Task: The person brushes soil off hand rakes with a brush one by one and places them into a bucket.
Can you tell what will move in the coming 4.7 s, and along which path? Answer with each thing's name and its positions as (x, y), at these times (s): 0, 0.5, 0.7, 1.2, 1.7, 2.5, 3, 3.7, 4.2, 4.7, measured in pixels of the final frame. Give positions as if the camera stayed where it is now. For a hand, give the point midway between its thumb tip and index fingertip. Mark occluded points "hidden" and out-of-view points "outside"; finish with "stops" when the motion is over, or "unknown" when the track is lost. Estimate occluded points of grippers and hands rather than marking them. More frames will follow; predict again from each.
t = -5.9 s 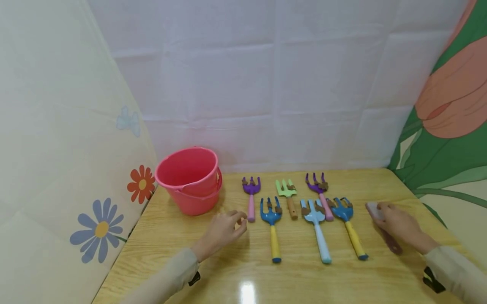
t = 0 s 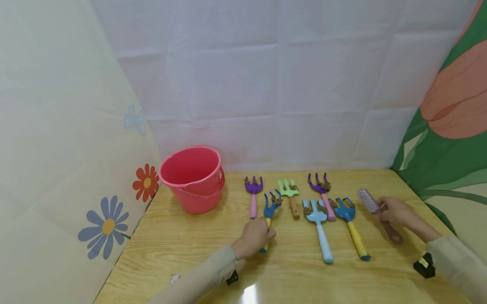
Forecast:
mauve scrubbing brush: (380, 215) (379, 210) (378, 210) (374, 208) (369, 206) (362, 200) (356, 201) (348, 204) (335, 201) (321, 206)
right hand: (383, 213) (380, 209) (378, 209) (374, 208) (369, 206) (366, 201) (361, 203) (350, 206) (337, 203) (323, 205)

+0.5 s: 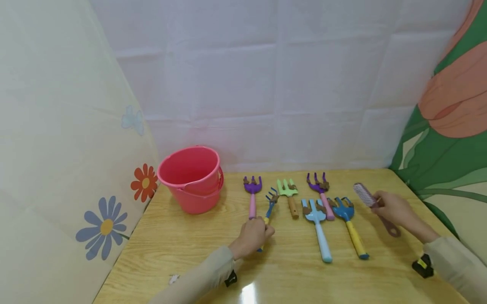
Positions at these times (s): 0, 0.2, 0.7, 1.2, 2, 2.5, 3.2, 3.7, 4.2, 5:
mauve scrubbing brush: (377, 209) (376, 209) (373, 207) (367, 205) (361, 199) (355, 200) (347, 204) (334, 201) (320, 205) (305, 204)
right hand: (378, 208) (377, 208) (372, 207) (368, 206) (364, 200) (359, 202) (348, 205) (336, 203) (322, 205) (309, 207)

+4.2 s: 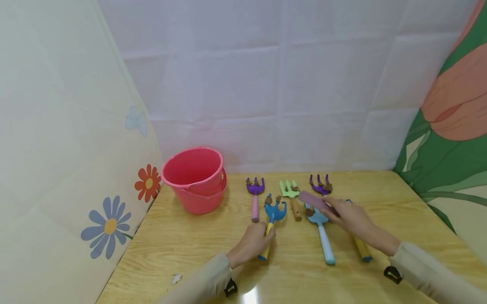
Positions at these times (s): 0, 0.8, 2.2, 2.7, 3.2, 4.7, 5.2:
blue hand rake with yellow handle: (270, 225) (272, 228) (274, 230) (275, 233) stops
mauve scrubbing brush: (323, 207) (308, 206) (299, 204) (296, 208) (293, 211) (295, 206) (302, 199)
left hand: (274, 236) (275, 238) (277, 242) (278, 244) stops
right hand: (325, 206) (311, 208) (302, 207) (299, 211) (297, 211) (299, 208) (305, 202)

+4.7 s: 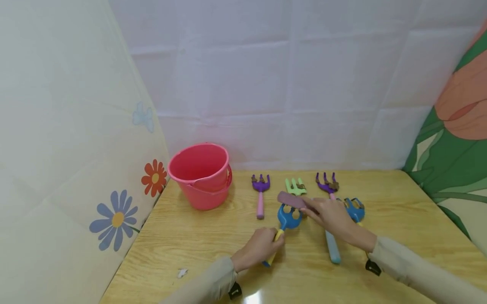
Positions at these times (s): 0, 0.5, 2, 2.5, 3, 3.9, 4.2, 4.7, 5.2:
blue hand rake with yellow handle: (281, 232) (281, 233) (278, 230) (277, 230) (277, 231) (276, 226) stops
mauve scrubbing brush: (301, 203) (309, 197) (311, 198) (308, 199) (304, 200) (313, 188) (307, 190) stops
right hand: (305, 206) (311, 200) (314, 201) (312, 202) (307, 199) (315, 190) (313, 190) (315, 191) (313, 194)

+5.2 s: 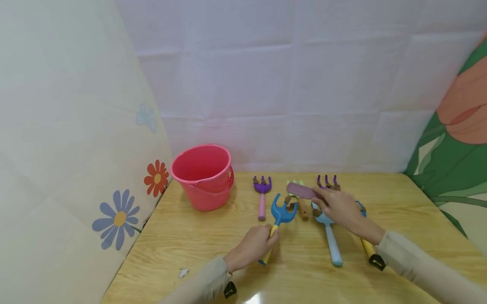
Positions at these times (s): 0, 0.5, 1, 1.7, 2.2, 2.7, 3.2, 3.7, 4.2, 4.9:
blue hand rake with yellow handle: (275, 227) (277, 226) (277, 226) (275, 227) (275, 227) (276, 228) (277, 229) (273, 222) (263, 208) (245, 189)
mauve scrubbing brush: (310, 193) (313, 195) (311, 195) (311, 198) (306, 202) (306, 202) (318, 206) (320, 208) (318, 211) (319, 215)
left hand: (279, 240) (280, 238) (280, 237) (279, 239) (277, 239) (279, 240) (280, 241) (277, 233) (269, 218) (248, 199)
right hand: (315, 196) (314, 197) (315, 198) (314, 200) (309, 204) (314, 205) (322, 207) (324, 210) (323, 213) (322, 216)

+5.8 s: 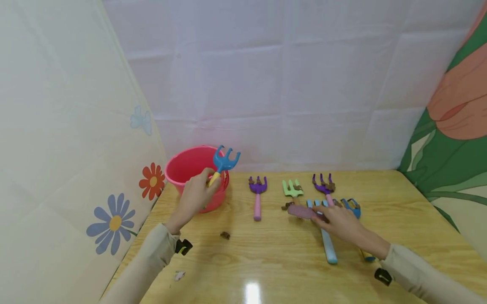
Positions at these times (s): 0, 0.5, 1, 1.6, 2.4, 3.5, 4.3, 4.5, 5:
blue hand rake with yellow handle: (216, 176) (202, 168) (187, 170) (188, 170) (199, 173) hidden hidden hidden hidden
left hand: (219, 179) (204, 174) (188, 175) (189, 172) (197, 174) (199, 179) (196, 175) (196, 172) (198, 171)

